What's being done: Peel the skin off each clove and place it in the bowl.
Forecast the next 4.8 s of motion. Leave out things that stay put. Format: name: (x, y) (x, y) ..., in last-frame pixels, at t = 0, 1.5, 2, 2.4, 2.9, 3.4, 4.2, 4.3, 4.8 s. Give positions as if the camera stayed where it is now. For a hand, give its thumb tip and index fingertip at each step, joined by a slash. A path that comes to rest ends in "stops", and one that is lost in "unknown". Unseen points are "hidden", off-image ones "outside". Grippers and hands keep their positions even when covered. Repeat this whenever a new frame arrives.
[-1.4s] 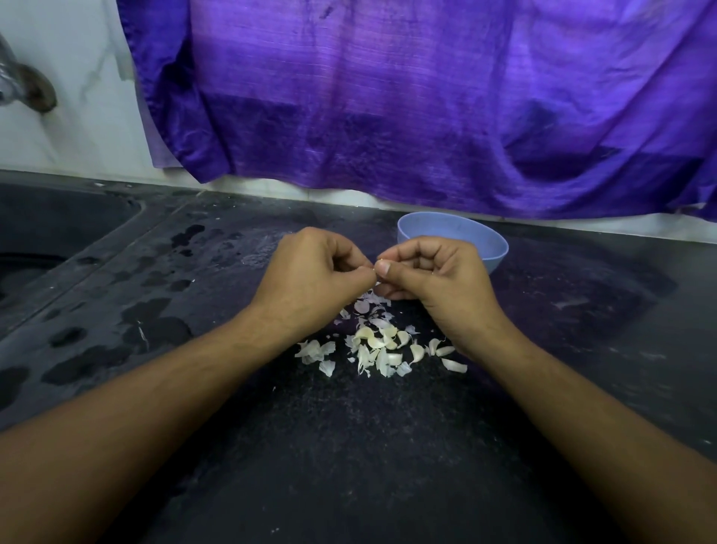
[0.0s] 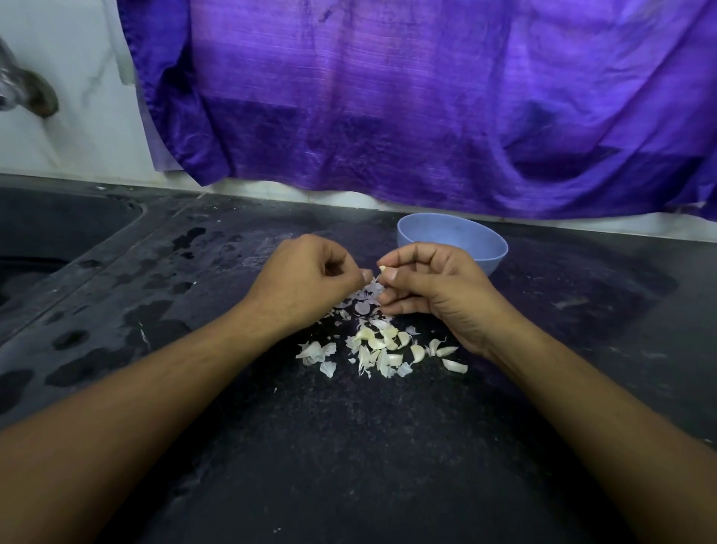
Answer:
small garlic clove: (383, 269) (389, 257) (379, 266) (375, 278) (376, 273) (388, 242) (383, 266) (382, 265) (379, 271)
left hand: (371, 269)/(355, 290) (364, 269)/(366, 279) (376, 263)/(373, 271) (368, 276)/(366, 289) (367, 274)/(366, 284) (362, 272)/(360, 283) (368, 275)/(361, 275) (369, 271)/(358, 274) (379, 263)/(363, 280)
right hand: (385, 278)/(382, 271) (390, 264)/(385, 250) (383, 274)/(382, 265) (377, 281)/(378, 275) (376, 279)/(373, 272) (391, 252)/(384, 243) (383, 273)/(381, 262) (384, 271)/(380, 261) (383, 276)/(377, 266)

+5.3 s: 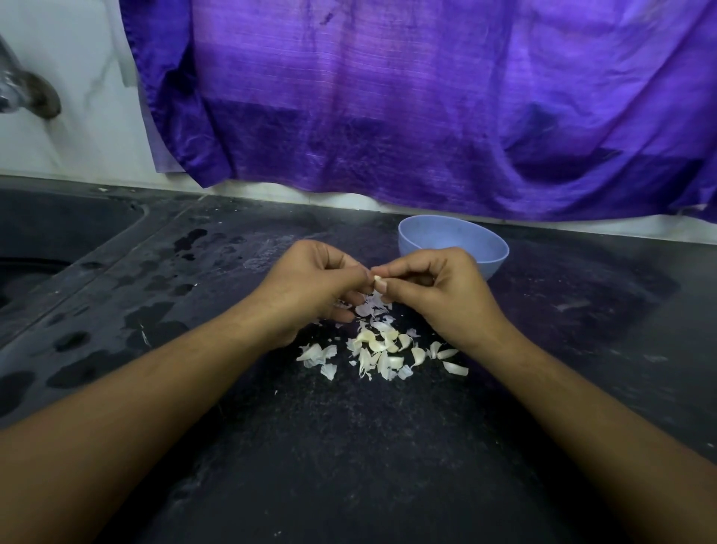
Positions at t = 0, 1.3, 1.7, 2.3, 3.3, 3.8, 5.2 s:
small garlic clove: (378, 279) (375, 271) (377, 274) (379, 272) (381, 270) (393, 253) (379, 262)
left hand: (369, 279)/(368, 287) (376, 270)/(368, 279) (370, 274)/(369, 283) (378, 272)/(376, 282) (371, 272)/(371, 282) (382, 271)/(377, 270) (376, 263)/(373, 274)
right hand: (380, 284)/(374, 272) (383, 278)/(375, 264) (380, 279)/(372, 266) (382, 278)/(376, 264) (382, 279)/(376, 266) (395, 259)/(390, 248) (384, 272)/(378, 266)

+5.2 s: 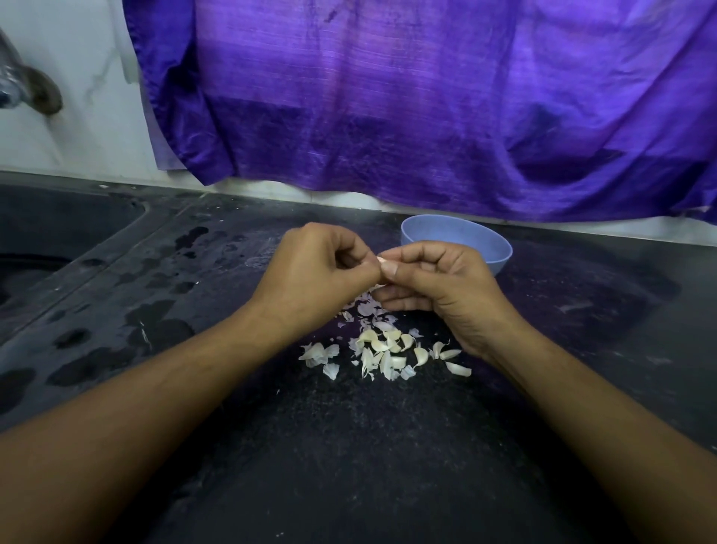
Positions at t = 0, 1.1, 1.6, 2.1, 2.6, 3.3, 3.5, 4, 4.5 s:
small garlic clove: (382, 261) (386, 272) (381, 283) (387, 259) (397, 254) (384, 264) (389, 259) (404, 249) (393, 263)
left hand: (380, 262)/(376, 274) (383, 272)/(382, 282) (373, 282)/(371, 295) (360, 262)/(361, 279) (392, 258)/(369, 271) (373, 254)/(369, 268) (357, 250)/(356, 266) (387, 254)/(375, 261) (386, 259)/(383, 260)
right hand: (387, 272)/(381, 265) (387, 281)/(387, 272) (382, 288)/(378, 284) (391, 267)/(387, 260) (398, 262)/(392, 252) (387, 274)/(381, 262) (398, 264)/(382, 251) (406, 255)/(403, 239) (387, 277)/(390, 254)

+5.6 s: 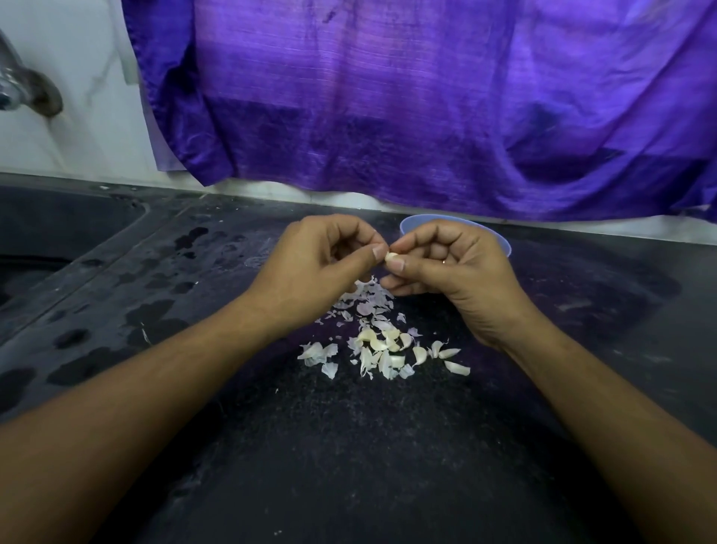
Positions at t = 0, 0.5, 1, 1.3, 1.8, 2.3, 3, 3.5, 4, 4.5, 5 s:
small garlic clove: (391, 257) (422, 228) hidden hidden hidden hidden hidden hidden hidden hidden hidden
slender garlic clove: (449, 353) (449, 353) (449, 353) (449, 353) (447, 354) (420, 314) (382, 275) (381, 273) (381, 270) (381, 272) (390, 254)
left hand: (380, 249)/(381, 257) (377, 266)/(369, 267) (371, 259)/(371, 261) (379, 249)/(364, 271) (390, 269)/(353, 287) (387, 277)/(384, 282) (378, 267)/(372, 279) (375, 273)/(375, 281) (376, 272)/(378, 281) (375, 275)/(372, 283) (353, 261)/(362, 281)
right hand: (396, 267)/(396, 254) (422, 237)/(424, 226) (474, 219)/(466, 215) (424, 250)/(428, 261) (460, 358)/(453, 342) (427, 315)/(427, 318) (382, 286)/(386, 274) (388, 280)/(383, 272) (385, 275)/(382, 269) (384, 278)/(380, 273) (392, 261)/(382, 254)

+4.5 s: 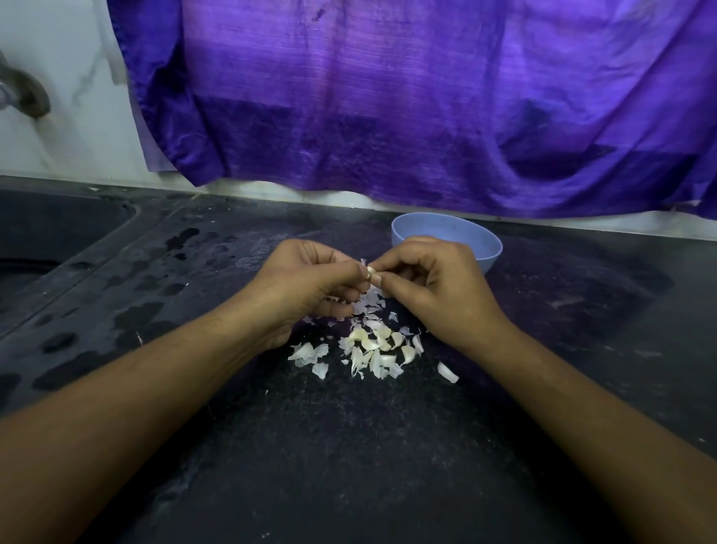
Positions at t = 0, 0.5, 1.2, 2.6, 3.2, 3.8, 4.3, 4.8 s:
slender garlic clove: (371, 271) (379, 253) (369, 266) (384, 240) (376, 259) (372, 265) stops
left hand: (366, 275)/(363, 282) (343, 260)/(353, 280) (368, 264)/(363, 275) (358, 266)/(360, 276) (368, 263)/(366, 274) (366, 268)/(367, 275) (367, 273)/(364, 282) (373, 263)/(368, 278)
right hand: (374, 277)/(371, 273) (383, 260)/(372, 254) (375, 274)/(370, 265) (391, 247)/(381, 237) (378, 266)/(371, 257) (380, 270)/(374, 262) (373, 277)/(365, 266) (379, 273)/(376, 263)

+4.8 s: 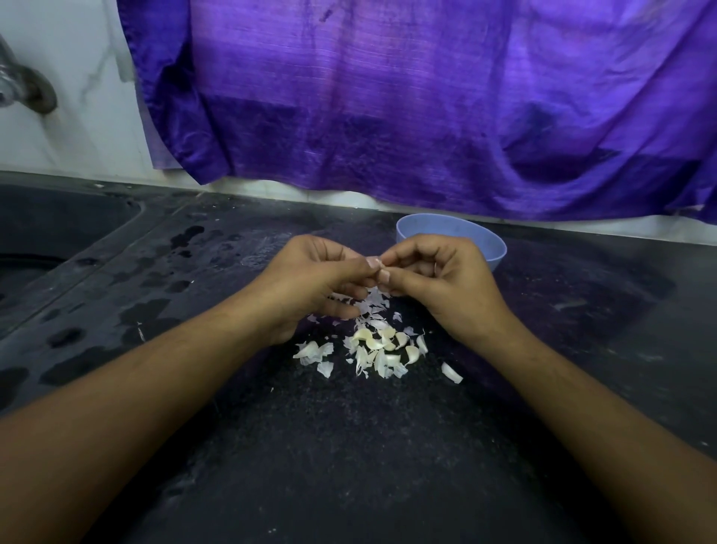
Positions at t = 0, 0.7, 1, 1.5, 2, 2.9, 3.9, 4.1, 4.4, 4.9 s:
slender garlic clove: (380, 266) (376, 273) (387, 246) (372, 283) (371, 284) hidden (377, 267) (374, 274) (375, 272) (379, 254)
left hand: (378, 263)/(373, 278) (370, 275)/(369, 285) (366, 274)/(358, 288) (372, 292)/(364, 283) (373, 286)/(365, 284) (352, 277)/(356, 272) (373, 270)/(376, 280) (371, 278)/(379, 285) (373, 276)/(377, 284) (359, 248)/(355, 278)
right hand: (384, 273)/(382, 263) (378, 279)/(376, 270) (392, 253)/(381, 249) (370, 278)/(362, 285) (378, 283)/(370, 280) (365, 322)/(362, 317) (381, 273)/(379, 267) (378, 279)/(376, 274) (378, 278)/(375, 271) (384, 257)/(373, 259)

